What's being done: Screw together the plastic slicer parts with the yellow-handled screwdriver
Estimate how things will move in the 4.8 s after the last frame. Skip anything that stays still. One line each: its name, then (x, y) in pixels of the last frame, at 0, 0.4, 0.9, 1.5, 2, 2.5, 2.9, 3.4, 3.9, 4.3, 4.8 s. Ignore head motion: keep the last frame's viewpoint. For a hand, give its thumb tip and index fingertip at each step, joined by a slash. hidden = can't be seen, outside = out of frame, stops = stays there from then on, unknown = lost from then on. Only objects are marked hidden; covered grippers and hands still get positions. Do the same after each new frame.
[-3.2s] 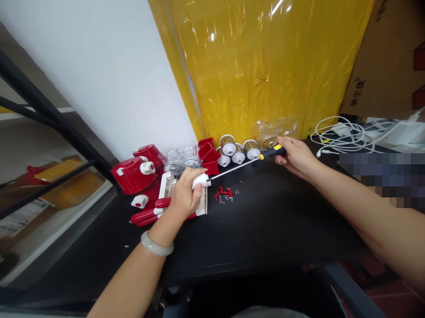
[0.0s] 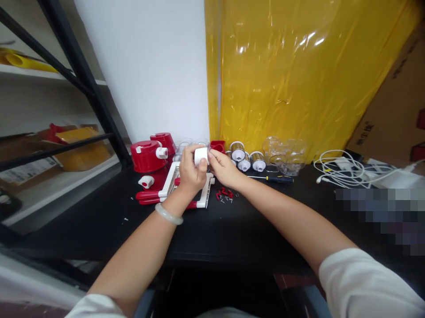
white plastic crank arm: (201, 158) (199, 160) (182, 154) (194, 163) (199, 162) (198, 162) (197, 160) (187, 155) (206, 165) (201, 170) (197, 182)
thin white plastic cover strip: hidden hidden hidden hidden hidden hidden hidden (221, 148) (223, 150) (218, 150) (216, 167)
left hand: (205, 160)/(202, 148) (200, 163)/(200, 150) (187, 162)/(189, 149) (198, 173)/(193, 155) (204, 171)/(200, 152) (200, 168)/(199, 153) (197, 164)/(197, 150) (175, 147)/(180, 140) (223, 165)/(214, 151) (219, 164)/(211, 154) (221, 166)/(215, 164)
right hand: (203, 154)/(209, 164) (202, 155)/(211, 165) (212, 145)/(218, 159) (199, 159)/(207, 170) (204, 157)/(207, 168) (204, 156)/(210, 169) (205, 154)/(210, 167) (225, 128)/(231, 144) (226, 141)/(232, 147) (223, 141)/(224, 140) (223, 158)/(222, 156)

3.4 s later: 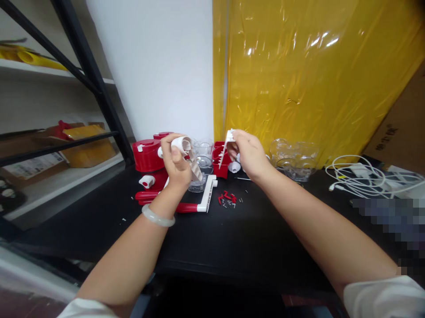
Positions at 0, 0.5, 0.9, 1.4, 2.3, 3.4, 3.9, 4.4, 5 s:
white plastic crank arm: (188, 155) (208, 167) (203, 171) (199, 184) (194, 182) stops
thin white plastic cover strip: (224, 149) (229, 151) (224, 151) (221, 169) (213, 200) stops
left hand: (175, 147)/(181, 139) (226, 168)/(217, 152) (222, 166)/(214, 155) (224, 169)/(218, 165) (214, 163)/(208, 165) stops
right hand: (230, 127)/(235, 145) (231, 142)/(236, 148) (227, 142)/(228, 141) (227, 159)/(226, 158) (217, 189)/(216, 185) (219, 188)/(216, 184) stops

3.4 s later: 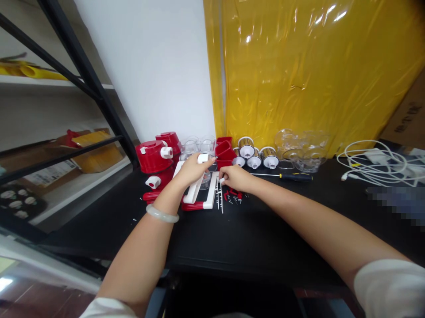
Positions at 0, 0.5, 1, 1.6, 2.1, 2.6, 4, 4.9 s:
white plastic crank arm: (197, 179) (197, 179) (197, 179) (197, 179) (196, 178) (199, 182) (218, 165) (225, 169)
left hand: (216, 159)/(209, 163) (216, 159)/(209, 163) (216, 159)/(209, 163) (216, 159)/(208, 164) (216, 154)/(209, 160) (202, 136)/(224, 157) (226, 173)/(224, 169) (223, 178)/(226, 172)
right hand: (224, 184)/(220, 180) (223, 184)/(219, 181) (223, 184)/(219, 179) (221, 182)/(218, 178) (222, 174)/(219, 170) (209, 172)/(207, 173) (227, 159)/(225, 161) (241, 189)/(240, 189)

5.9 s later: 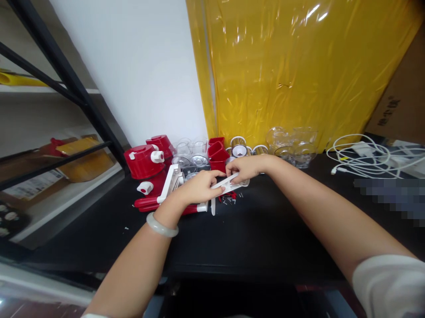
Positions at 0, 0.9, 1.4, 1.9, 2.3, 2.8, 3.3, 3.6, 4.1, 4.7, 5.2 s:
white plastic crank arm: (229, 184) (234, 187) (201, 158) (208, 171) (207, 174) (208, 174) (207, 174) (208, 176) (191, 199) stops
clear plastic slicer housing: (301, 147) (301, 147) (301, 147) (301, 147) (301, 147) (301, 147) (301, 147) (301, 147) (319, 133) (241, 98) (213, 134)
left hand: (224, 189)/(227, 180) (225, 191)/(225, 178) (196, 171)/(192, 159) (200, 185)/(201, 173) (202, 187)/(201, 175) (208, 190)/(204, 176) (208, 189)/(201, 173) (210, 186)/(202, 169) (213, 181)/(203, 157) (240, 118)/(241, 122) (223, 154)/(192, 126)
right hand: (234, 185)/(231, 180) (238, 196)/(230, 183) (239, 173)/(243, 179) (236, 188)/(232, 190) (231, 191)/(225, 187) (228, 193)/(226, 186) (281, 114)/(287, 109) (303, 137)/(299, 134) (311, 124)/(318, 125) (265, 95)/(264, 102) (269, 163)/(271, 162)

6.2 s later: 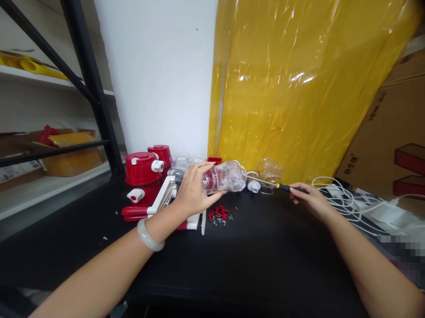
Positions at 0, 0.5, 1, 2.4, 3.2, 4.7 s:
yellow and black screwdriver: (276, 185) (277, 183) (275, 185) (275, 185) (280, 183) (284, 182)
clear plastic slicer housing: (224, 178) (217, 177) (216, 179) (218, 184) (220, 184) (220, 187)
left hand: (223, 190)/(215, 164) (214, 185)/(217, 162) (213, 188)/(220, 167) (215, 189)/(223, 173) (220, 193)/(226, 172) (221, 194)/(225, 171)
right hand: (289, 189)/(288, 189) (289, 189)/(288, 187) (287, 191)/(286, 187) (294, 181)/(293, 183) (300, 184)/(303, 178) (302, 180)/(308, 179)

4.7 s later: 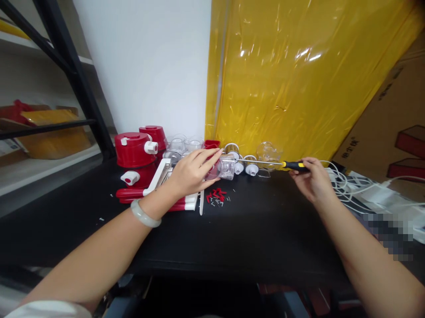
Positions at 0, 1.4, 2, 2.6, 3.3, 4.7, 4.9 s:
yellow and black screwdriver: (282, 164) (278, 169) (274, 171) (267, 164) (262, 169) stops
clear plastic slicer housing: (219, 167) (217, 163) (216, 162) (210, 157) (205, 159) stops
left hand: (219, 176)/(224, 151) (217, 172)/(220, 146) (214, 171)/(218, 145) (209, 166)/(214, 141) (203, 167)/(207, 143) (205, 170)/(210, 145) (206, 170)/(210, 145)
right hand: (302, 162)/(307, 161) (302, 158)/(296, 166) (298, 160)/(288, 168) (289, 154)/(289, 160) (284, 168)/(284, 163) (280, 160)/(278, 170) (280, 168)/(282, 167)

